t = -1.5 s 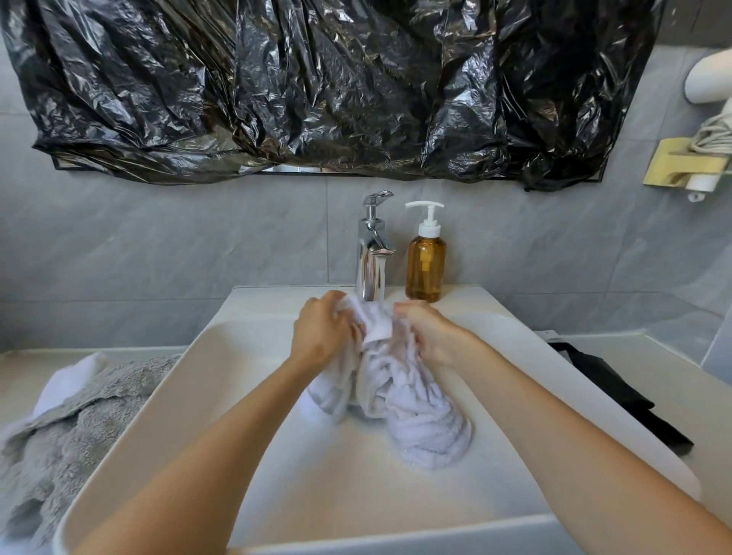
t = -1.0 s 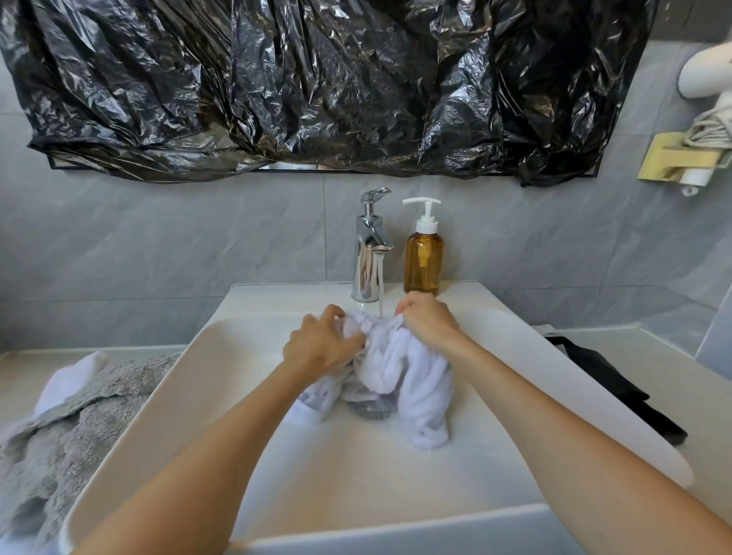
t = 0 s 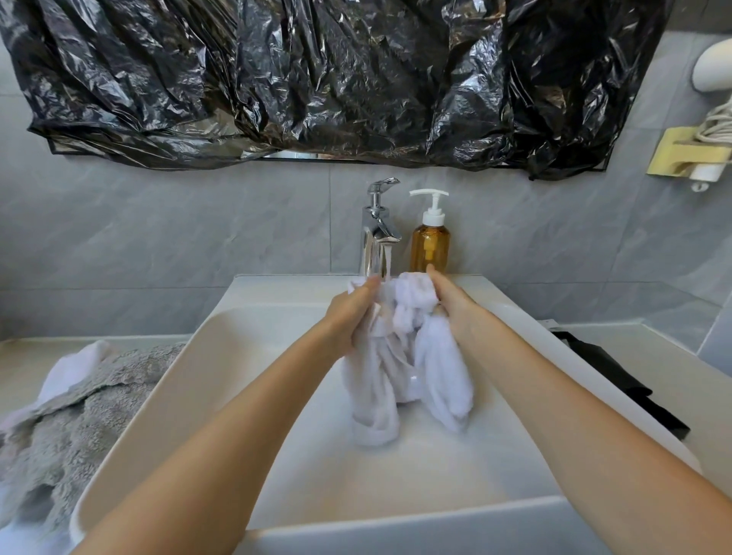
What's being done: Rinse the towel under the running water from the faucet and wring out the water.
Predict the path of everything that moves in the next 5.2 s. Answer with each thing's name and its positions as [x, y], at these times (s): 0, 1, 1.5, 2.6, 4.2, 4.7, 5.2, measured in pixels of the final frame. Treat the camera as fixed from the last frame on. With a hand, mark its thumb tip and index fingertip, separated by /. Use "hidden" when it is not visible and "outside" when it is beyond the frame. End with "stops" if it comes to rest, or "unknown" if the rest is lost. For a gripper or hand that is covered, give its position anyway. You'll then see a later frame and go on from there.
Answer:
white towel with orange lettering: [403, 349] [388, 355] [381, 349] [385, 385] [385, 348] [377, 346] [377, 376]
left hand: [383, 277]/[385, 299] [395, 268]/[391, 300] [346, 278]/[357, 285] [373, 263]/[388, 287] [397, 288]/[378, 272] [361, 253]/[381, 278] [365, 279]/[377, 295]
right hand: [413, 273]/[405, 288] [422, 267]/[410, 284] [392, 296]/[396, 303] [397, 260]/[382, 279] unknown

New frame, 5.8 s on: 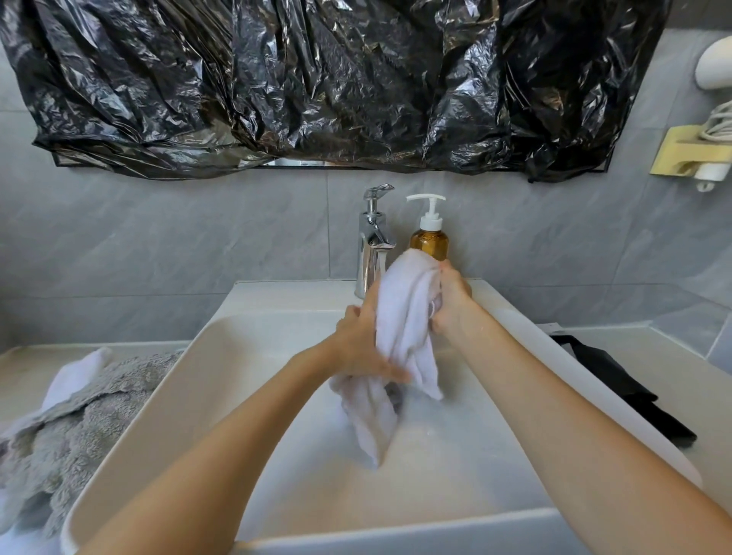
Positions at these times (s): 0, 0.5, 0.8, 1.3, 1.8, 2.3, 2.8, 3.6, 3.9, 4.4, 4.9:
white towel with orange lettering: [398, 338] [370, 339] [381, 361] [388, 352] [392, 354] [378, 340] [385, 321] [388, 335] [380, 329] [375, 339] [385, 319]
left hand: [415, 374]/[381, 279] [358, 296]/[369, 301] [366, 300]/[368, 293] [404, 294]/[388, 305] [368, 279]/[369, 290] [361, 282]/[364, 297] [364, 276]/[343, 266] [362, 280]/[357, 296] [340, 280]/[340, 291] [361, 291]/[349, 298] [365, 291]/[357, 291]
right hand: [435, 256]/[418, 274] [383, 284]/[378, 301] [357, 271]/[368, 300] [401, 287]/[404, 300] [398, 280]/[393, 293] [369, 271]/[389, 294] [402, 277]/[393, 276] [404, 278]/[396, 290] [372, 281]/[366, 294] [377, 276]/[387, 289] [402, 268]/[394, 297]

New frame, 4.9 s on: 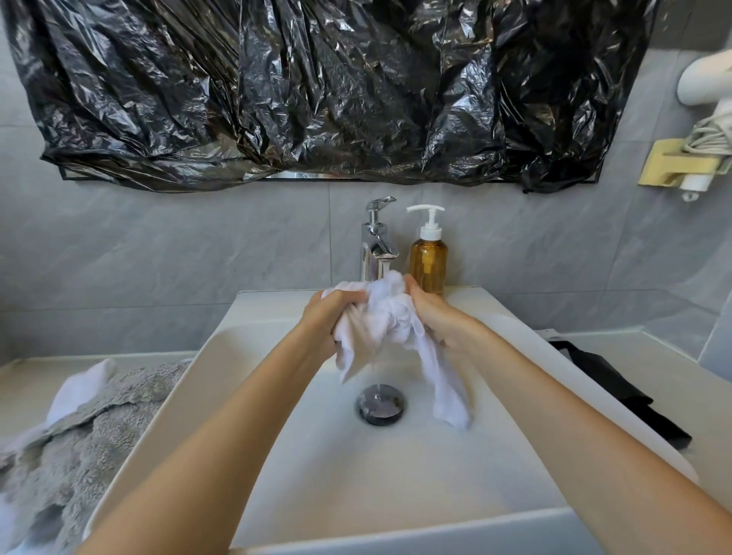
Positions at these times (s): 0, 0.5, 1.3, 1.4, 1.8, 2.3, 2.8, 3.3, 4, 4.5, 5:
white towel with orange lettering: [389, 326] [358, 337] [359, 351] [365, 342] [406, 314] [389, 304] [395, 332] [376, 289] [394, 347] [452, 346] [424, 403]
left hand: [370, 299]/[360, 299] [359, 289]/[363, 293] [344, 285]/[336, 291] [346, 285]/[349, 285] [401, 324]/[395, 287] [379, 303]/[379, 278] [399, 281]/[400, 255] [360, 316]/[350, 283] [402, 244]/[408, 200] [360, 269]/[409, 215] [344, 315]/[365, 300]
right hand: [404, 277]/[397, 305] [402, 232]/[378, 194] [358, 336]/[355, 304] [383, 287]/[379, 290] [425, 165]/[422, 163] [477, 186]/[476, 181] [403, 272]/[412, 267] [468, 232]/[457, 215] [372, 294]/[390, 262] [405, 286]/[399, 269] [366, 371]/[369, 355]

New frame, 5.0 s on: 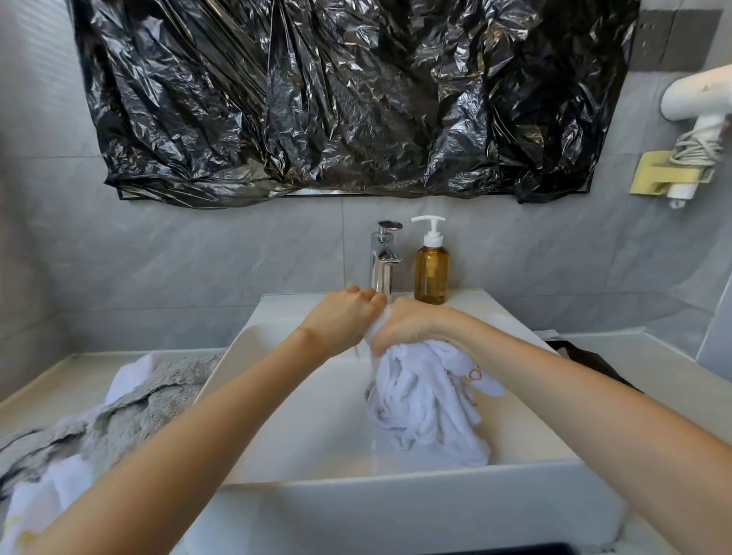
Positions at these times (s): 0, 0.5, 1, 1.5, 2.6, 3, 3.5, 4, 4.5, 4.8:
white towel with orange lettering: [423, 387] [427, 376] [428, 375] [444, 357] [442, 380] [437, 363] [438, 372] [433, 357] [440, 335] [426, 342]
left hand: [355, 312]/[373, 299] [384, 341]/[383, 343] [400, 357]/[391, 347] [403, 316]/[385, 287] [380, 344]/[374, 335] [396, 350]/[390, 346] [394, 352]/[390, 338] [383, 336]/[372, 323] [413, 323]/[384, 260] [430, 335]/[421, 309]
right hand: [373, 359]/[375, 345] [397, 317]/[373, 286] [414, 324]/[399, 308] [427, 296]/[426, 279] [409, 314]/[398, 306] [414, 298]/[400, 303] [413, 312]/[405, 293] [401, 339]/[423, 279] [412, 295]/[422, 235] [416, 294]/[431, 216]

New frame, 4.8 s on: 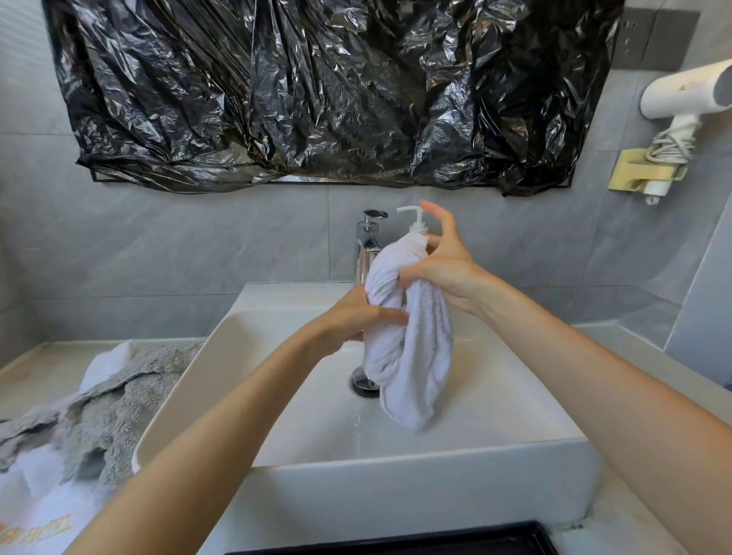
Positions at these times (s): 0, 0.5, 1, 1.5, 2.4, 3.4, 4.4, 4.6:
white towel with orange lettering: [409, 330] [389, 311] [357, 313] [348, 343] [333, 358] [343, 350] [325, 355] [340, 360]
left hand: [413, 323]/[405, 298] [359, 288]/[357, 280] [317, 361]/[293, 344] [384, 335]/[380, 323] [396, 354]/[391, 345] [349, 349]/[377, 329] [375, 347]/[386, 320] [377, 345]/[397, 313]
right hand: [401, 283]/[417, 204] [393, 359]/[402, 339] [391, 312]/[381, 297] [350, 295]/[368, 277] [382, 292]/[367, 286] [372, 383]/[384, 372] [398, 363]/[402, 369] [389, 371]/[397, 370]

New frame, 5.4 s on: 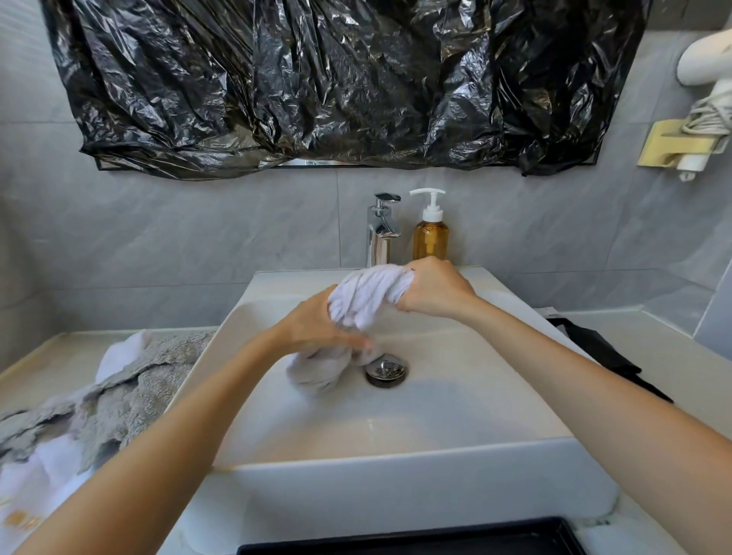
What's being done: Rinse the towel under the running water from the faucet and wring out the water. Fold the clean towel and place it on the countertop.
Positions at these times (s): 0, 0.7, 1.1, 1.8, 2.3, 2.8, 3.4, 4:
white towel with orange lettering: [355, 311] [347, 313] [351, 299] [376, 186] [457, 203] [518, 130] [429, 259] [430, 260]
left hand: [376, 344]/[365, 297] [369, 266]/[374, 272] [366, 293]/[357, 283] [398, 79]/[403, 81] [349, 206]/[333, 143] [385, 65]/[391, 76] [379, 271]/[388, 269] [436, 267]/[432, 267]
right hand: [395, 300]/[402, 298] [411, 290]/[406, 265] [398, 277]/[407, 256] [326, 220]/[359, 191] [425, 169]/[404, 183] [467, 103]/[451, 146] [438, 256]/[427, 244] [449, 272]/[401, 223]

